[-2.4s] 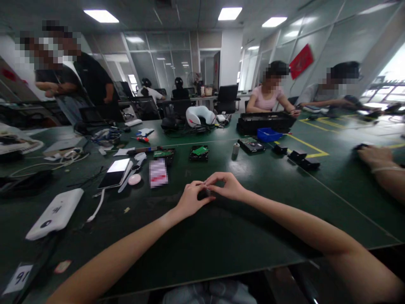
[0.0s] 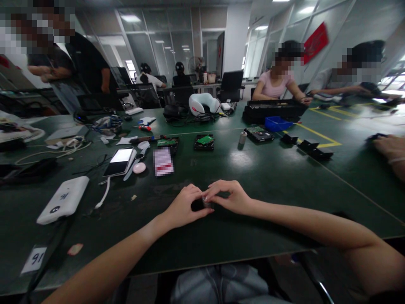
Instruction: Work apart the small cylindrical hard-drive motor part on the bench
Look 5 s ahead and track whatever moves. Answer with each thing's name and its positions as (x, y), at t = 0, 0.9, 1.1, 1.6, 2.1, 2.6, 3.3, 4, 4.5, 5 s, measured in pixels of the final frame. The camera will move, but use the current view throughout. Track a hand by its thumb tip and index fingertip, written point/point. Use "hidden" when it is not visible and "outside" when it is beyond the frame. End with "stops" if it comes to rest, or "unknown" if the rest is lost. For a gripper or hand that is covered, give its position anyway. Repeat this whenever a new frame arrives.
left hand: (213, 212)/(210, 203) (212, 211)/(207, 204) (209, 212)/(205, 202) (209, 211)/(206, 202) (210, 214)/(204, 206) (211, 214)/(204, 205) (208, 210)/(205, 202) (210, 211)/(206, 204) (206, 209)/(203, 202) (204, 209)/(202, 203)
right hand: (208, 200)/(206, 201) (210, 194)/(206, 192) (212, 190)/(208, 187) (210, 199)/(205, 197) (211, 197)/(207, 196) (209, 199)/(204, 199) (205, 210)/(199, 193) (210, 198)/(200, 190) (209, 202)/(200, 193) (210, 201)/(201, 182)

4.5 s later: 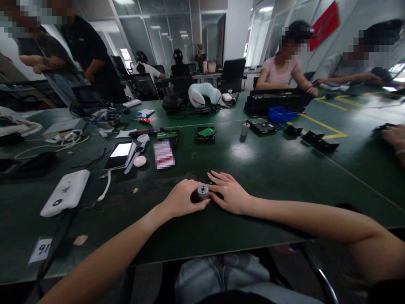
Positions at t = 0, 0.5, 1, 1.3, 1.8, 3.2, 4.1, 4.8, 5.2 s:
right hand: (211, 194)/(202, 185) (212, 193)/(203, 174) (209, 206)/(197, 187) (210, 206)/(197, 187) (212, 192)/(203, 187) (209, 193)/(206, 189) (212, 189)/(208, 184) (211, 189)/(207, 187) (211, 195)/(202, 185)

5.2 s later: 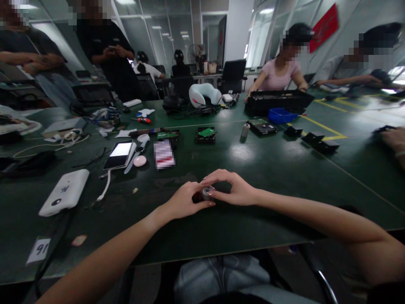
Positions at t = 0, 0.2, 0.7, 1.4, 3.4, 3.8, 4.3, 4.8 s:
left hand: (214, 205)/(213, 191) (214, 205)/(211, 191) (215, 205)/(213, 192) (215, 204)/(215, 191) (332, 234)/(334, 220) (336, 232)/(337, 227) unknown
right hand: (211, 195)/(202, 185) (210, 194)/(203, 187) (212, 182)/(207, 173) (218, 168)/(213, 159) (204, 173)/(203, 166) (204, 176)/(202, 172) (207, 178)/(205, 175) (218, 175)/(215, 173)

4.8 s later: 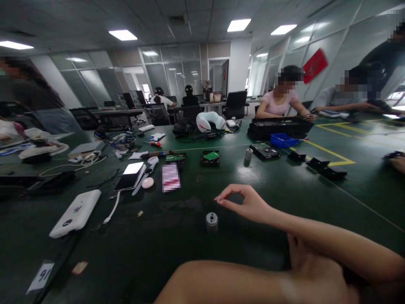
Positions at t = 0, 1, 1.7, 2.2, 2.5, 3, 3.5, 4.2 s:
left hand: (372, 298)/(355, 251) (217, 233)/(211, 217) (217, 231)/(213, 219) (217, 231)/(213, 219) (217, 234)/(214, 218) (214, 231)/(211, 215) (212, 232)/(213, 213) (215, 233)/(217, 217)
right hand: (220, 202)/(218, 200) (212, 220)/(209, 218) (214, 219)/(211, 218) (213, 222)/(209, 218) (214, 213)/(214, 214) (229, 217)/(233, 213) (223, 208)/(233, 206) (218, 221)/(223, 233)

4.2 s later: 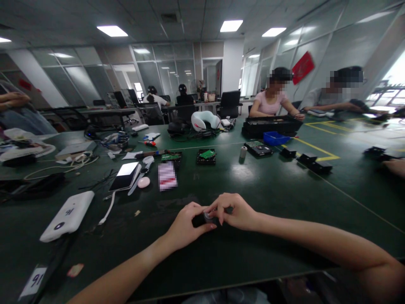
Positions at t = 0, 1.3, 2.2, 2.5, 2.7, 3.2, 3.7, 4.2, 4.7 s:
right hand: (216, 215)/(222, 225) (232, 209)/(239, 203) (211, 211)/(223, 216) (209, 214)/(210, 211) (209, 213)/(205, 206) (218, 197)/(215, 196) (230, 203)/(226, 201) (210, 210)/(206, 208) (209, 210)/(206, 209)

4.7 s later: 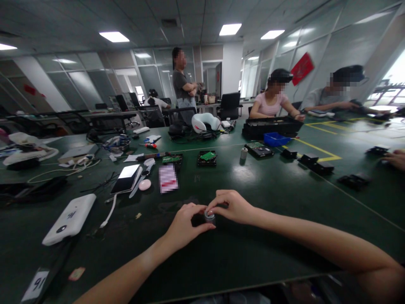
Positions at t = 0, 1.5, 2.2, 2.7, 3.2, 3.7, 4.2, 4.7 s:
right hand: (209, 212)/(206, 211) (225, 205)/(223, 204) (209, 214)/(206, 214) (229, 206)/(225, 204) (233, 212)/(225, 203) (215, 208)/(210, 202) (213, 209)/(205, 199) (212, 218)/(205, 211)

